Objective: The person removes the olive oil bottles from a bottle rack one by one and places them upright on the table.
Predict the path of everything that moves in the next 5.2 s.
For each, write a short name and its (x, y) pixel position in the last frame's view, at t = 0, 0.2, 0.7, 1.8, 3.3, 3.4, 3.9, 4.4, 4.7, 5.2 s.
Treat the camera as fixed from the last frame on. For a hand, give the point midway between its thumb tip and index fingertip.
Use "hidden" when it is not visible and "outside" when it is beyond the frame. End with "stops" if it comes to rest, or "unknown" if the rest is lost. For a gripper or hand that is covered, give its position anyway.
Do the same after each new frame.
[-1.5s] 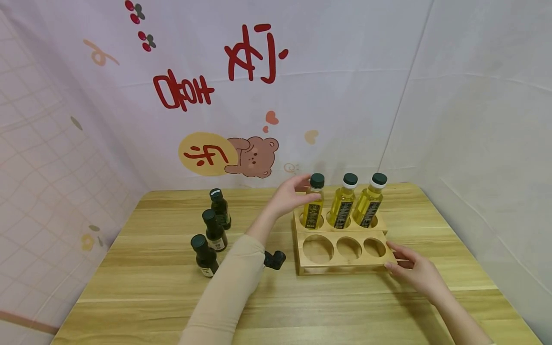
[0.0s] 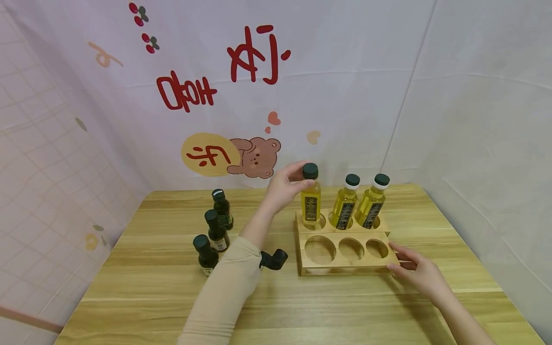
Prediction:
yellow olive oil bottle with green cap: (310, 196) (303, 194) (282, 194) (258, 201) (252, 199) stops
left hand: (315, 172) (308, 171) (287, 170) (260, 178) (253, 175) (252, 175) (244, 175) (248, 188) (258, 192) (288, 199)

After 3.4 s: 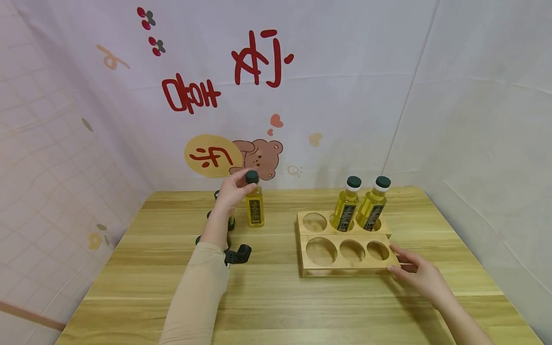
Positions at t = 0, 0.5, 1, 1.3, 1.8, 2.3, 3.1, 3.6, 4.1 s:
left hand: (254, 176) (247, 176) (251, 188) (260, 193) (290, 200) (319, 197) (349, 186) (357, 184) (359, 182)

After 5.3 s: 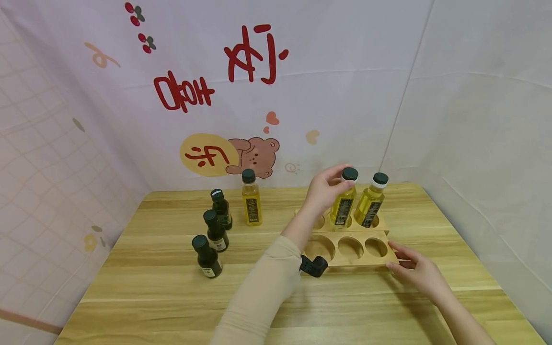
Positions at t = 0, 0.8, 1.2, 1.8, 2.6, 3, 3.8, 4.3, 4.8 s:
yellow olive oil bottle with green cap and white collar: (343, 198) (338, 202) (324, 206) (302, 210) (269, 213) (260, 217) (251, 220) stops
left hand: (357, 174) (353, 174) (337, 178) (308, 184) (272, 187) (263, 191) (253, 195) (250, 195) (247, 193)

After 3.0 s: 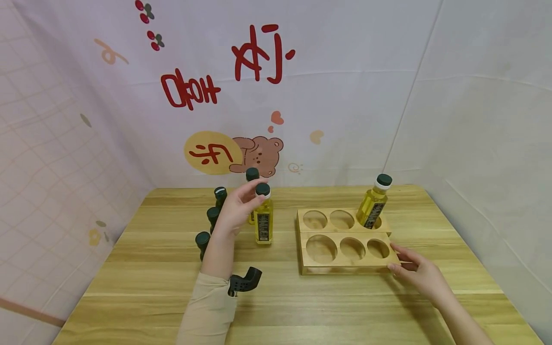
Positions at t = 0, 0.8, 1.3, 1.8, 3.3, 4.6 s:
yellow olive oil bottle with green cap and white collar: (264, 216) (255, 218) stops
left hand: (267, 189) (257, 193) (254, 194) (251, 192) (262, 209) (341, 205)

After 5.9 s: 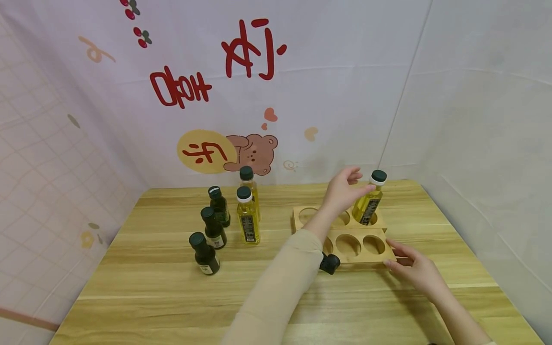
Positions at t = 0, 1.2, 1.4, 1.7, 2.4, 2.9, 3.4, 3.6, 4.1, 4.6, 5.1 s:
yellow olive oil bottle with green cap and white collar: (368, 198) (373, 204) (374, 205) (373, 206) (371, 198) (362, 207) (338, 219) (328, 223) (301, 229) (274, 234) hidden
left hand: (371, 175) (391, 188) (393, 191) (390, 191) (386, 176) (376, 181) (350, 194) (337, 198) (307, 206) (278, 211) unknown

